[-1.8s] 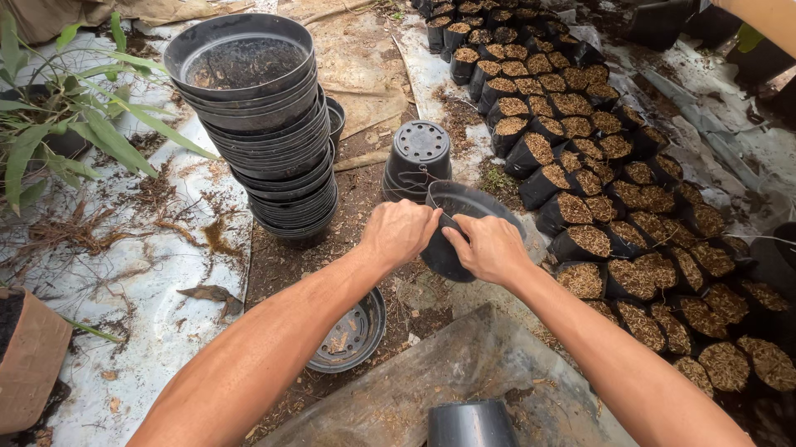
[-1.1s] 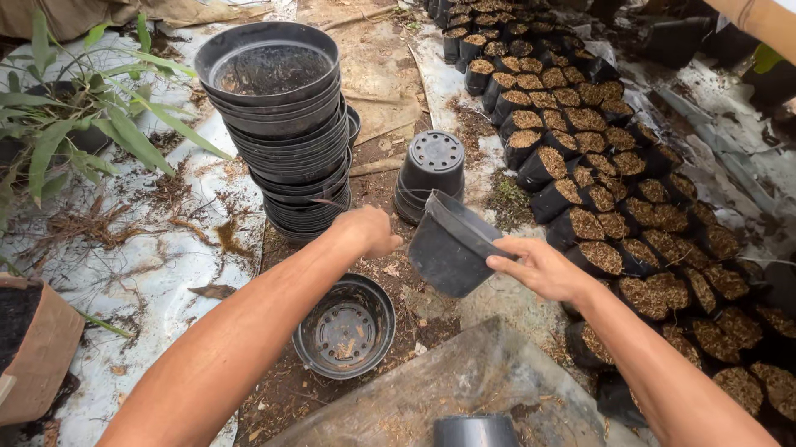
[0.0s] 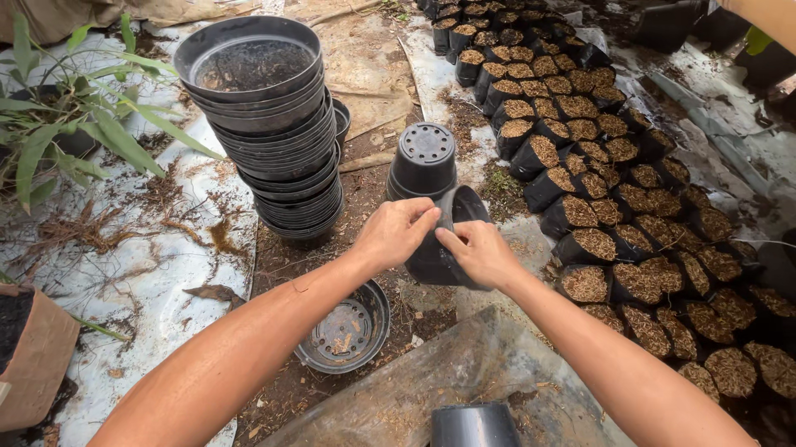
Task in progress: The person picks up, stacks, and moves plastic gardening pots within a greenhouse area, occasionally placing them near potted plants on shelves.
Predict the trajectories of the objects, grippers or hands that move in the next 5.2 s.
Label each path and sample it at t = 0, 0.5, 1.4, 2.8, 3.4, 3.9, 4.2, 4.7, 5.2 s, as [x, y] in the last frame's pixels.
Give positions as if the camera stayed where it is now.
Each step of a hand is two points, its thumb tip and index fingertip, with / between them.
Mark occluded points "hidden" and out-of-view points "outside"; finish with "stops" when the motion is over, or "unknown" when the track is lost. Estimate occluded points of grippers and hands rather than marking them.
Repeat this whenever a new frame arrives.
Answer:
black plastic pot: [450, 238] [461, 244] [496, 246] [536, 227] [467, 246] [491, 305] [470, 366] [446, 385] [446, 385]
thin wire pot hanger: [361, 255] hidden hidden [452, 237] [379, 293] [309, 347] [304, 255] [288, 227] [309, 241]
left hand: [436, 212]/[429, 221] [441, 219]/[434, 208] [436, 238]/[434, 237] [454, 249]/[445, 277] [399, 275]/[389, 281] [359, 291]/[344, 316] [327, 211]/[327, 261] [244, 149]/[248, 195] [269, 140]/[291, 183]
right hand: [437, 235]/[460, 249] [452, 232]/[470, 251] [449, 261]/[468, 267] [503, 218]/[508, 220] [467, 267]/[471, 260] [475, 318]/[485, 317] [451, 432]/[471, 413] [467, 285]/[475, 275] [430, 310]/[425, 304]

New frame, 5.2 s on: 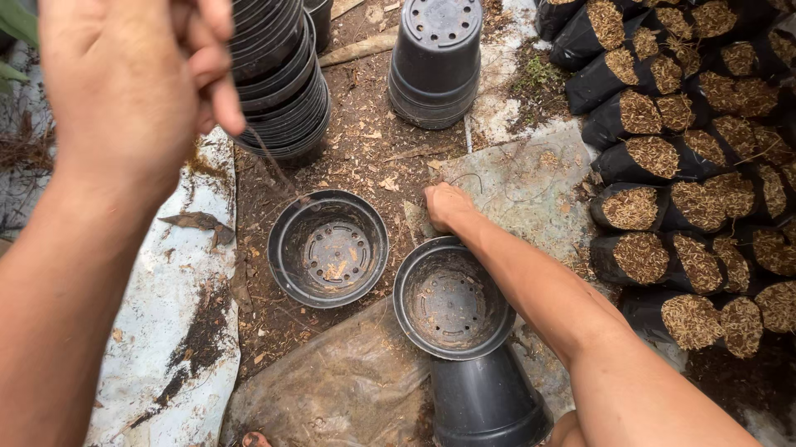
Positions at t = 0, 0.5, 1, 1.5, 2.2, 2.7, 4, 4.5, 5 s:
thin wire pot hanger: [264, 149] hidden hidden hidden outside hidden hidden hidden hidden
thin piece of wire: [463, 184] [472, 174] [591, 35] outside hidden hidden hidden hidden hidden
left hand: outside/[212, 46] outside/[154, 67] outside/[146, 40] [274, 46]/[333, 124] outside outside unknown
right hand: [440, 212]/[435, 205] [487, 156]/[490, 151] [568, 58]/[568, 61] outside outside [175, 226]/[186, 247] unknown

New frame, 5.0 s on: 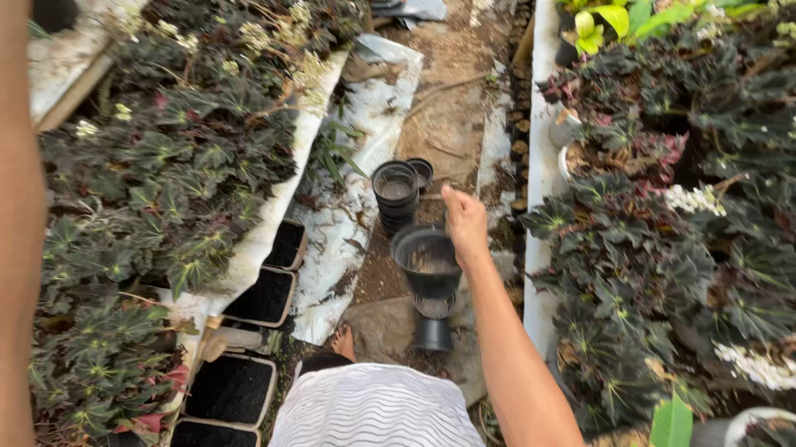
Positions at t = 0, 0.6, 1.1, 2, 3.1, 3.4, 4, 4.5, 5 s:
black plastic pot: [428, 260] [455, 266] [442, 251] [434, 273] [546, 430] [577, 414] [560, 438] [561, 433] [542, 424]
thin wire pot hanger: [442, 205] [420, 186] [409, 189] [411, 209] [523, 377] [540, 392] outside [551, 440] [536, 437]
left hand: outside [402, 164]/[394, 163] [428, 213]/[426, 214] [415, 201]/[409, 228] [518, 386]/[513, 373] [512, 391]/[510, 378] [492, 435]/[503, 435] [488, 424]/[497, 428] [477, 417]/[490, 424]
right hand: [446, 190]/[453, 216] [439, 174]/[449, 201] [432, 155]/[426, 177] [404, 277]/[414, 288] [497, 420]/[507, 432] outside outside outside outside

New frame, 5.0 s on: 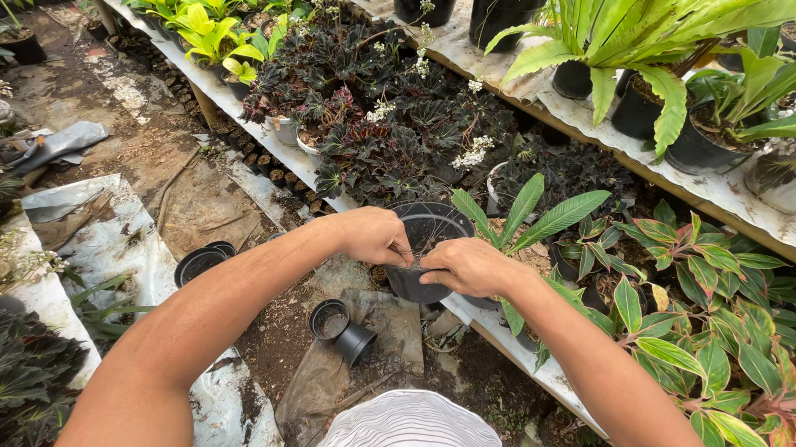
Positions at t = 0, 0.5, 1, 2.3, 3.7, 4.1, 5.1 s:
black plastic pot: [429, 248] [454, 244] [452, 220] [422, 250] [422, 239] [425, 222] [390, 257]
thin wire pot hanger: [423, 238] [424, 208] [420, 218] [386, 192] [388, 211] [396, 205] [377, 240]
left hand: [397, 266]/[406, 264] [413, 237]/[408, 216] [415, 227]/[407, 232] [393, 204]/[390, 216] [386, 212]/[381, 212] [372, 225]/[371, 220] [376, 249]/[367, 259]
right hand: [425, 283]/[431, 274] [427, 246]/[436, 245] [428, 238]/[439, 243] [440, 287]/[436, 273] [394, 228]/[407, 239] [397, 249]/[409, 249] [383, 258]/[391, 255]

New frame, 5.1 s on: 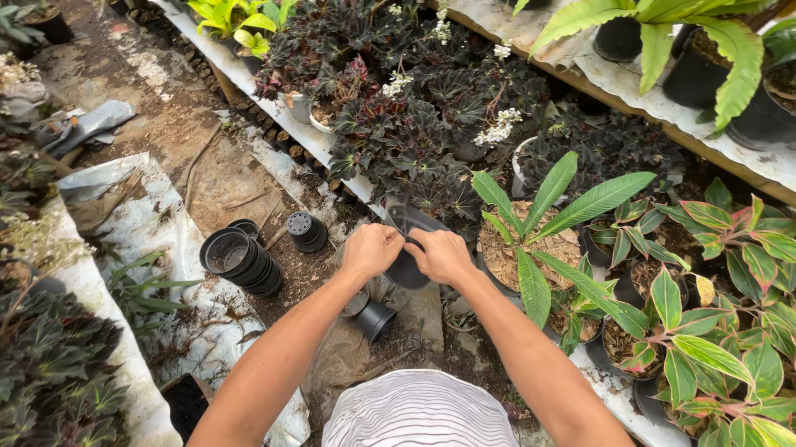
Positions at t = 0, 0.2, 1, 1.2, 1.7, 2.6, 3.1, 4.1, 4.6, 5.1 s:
black plastic pot: [414, 246] [429, 233] [416, 226] [421, 226] [401, 244] [380, 232] [401, 230] [403, 218] [410, 224] [392, 206]
thin wire pot hanger: [400, 227] [377, 221] [356, 208] [355, 203] [370, 215] [354, 221] [338, 203] [358, 228] stops
left hand: [399, 237]/[391, 247] [383, 227]/[375, 233] [367, 212]/[351, 221] [363, 206]/[350, 213] [377, 209]/[371, 225] [365, 224]/[357, 241] [358, 199]/[349, 209] [363, 231]/[343, 240] [367, 229]/[358, 241] [360, 237]/[358, 255]
right hand: [407, 246]/[415, 243] [417, 222]/[426, 223] [440, 282]/[428, 275] [445, 284]/[435, 276] [433, 286]/[424, 271] [396, 217]/[405, 230] [395, 223]/[406, 229] [396, 261]/[386, 249] [387, 235]/[395, 238] [381, 239]/[387, 236]

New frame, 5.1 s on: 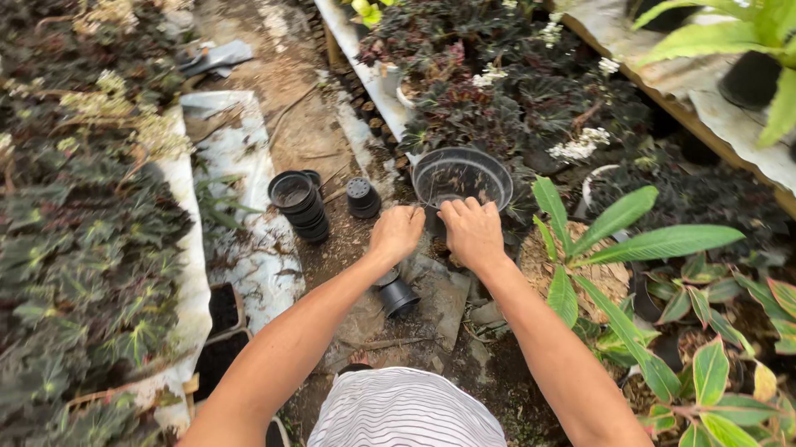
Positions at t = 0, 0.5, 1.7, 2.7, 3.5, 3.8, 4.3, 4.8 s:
black plastic pot: [384, 276] [384, 276] [384, 276] [384, 276] [384, 276] [384, 276] [384, 276] [361, 262]
black plastic pot: [461, 187] [390, 219] [326, 205] [328, 264] [311, 227] [299, 194] [305, 214] hidden
thin wire pot hanger: [420, 205] [365, 205] [263, 197] hidden hidden hidden hidden hidden
left hand: [420, 209]/[413, 226] [367, 207]/[363, 227] [268, 198]/[273, 218] [196, 252]/[178, 260] [261, 253]/[257, 252] [269, 225]/[260, 221] [303, 223]/[298, 222] [311, 227]/[306, 227]
right hand: [441, 216]/[448, 215] [387, 212]/[400, 217] [331, 199]/[342, 200] [335, 270]/[337, 267] [335, 241]/[335, 240] [304, 211]/[304, 209] [341, 236]/[340, 230] [377, 251]/[376, 254]

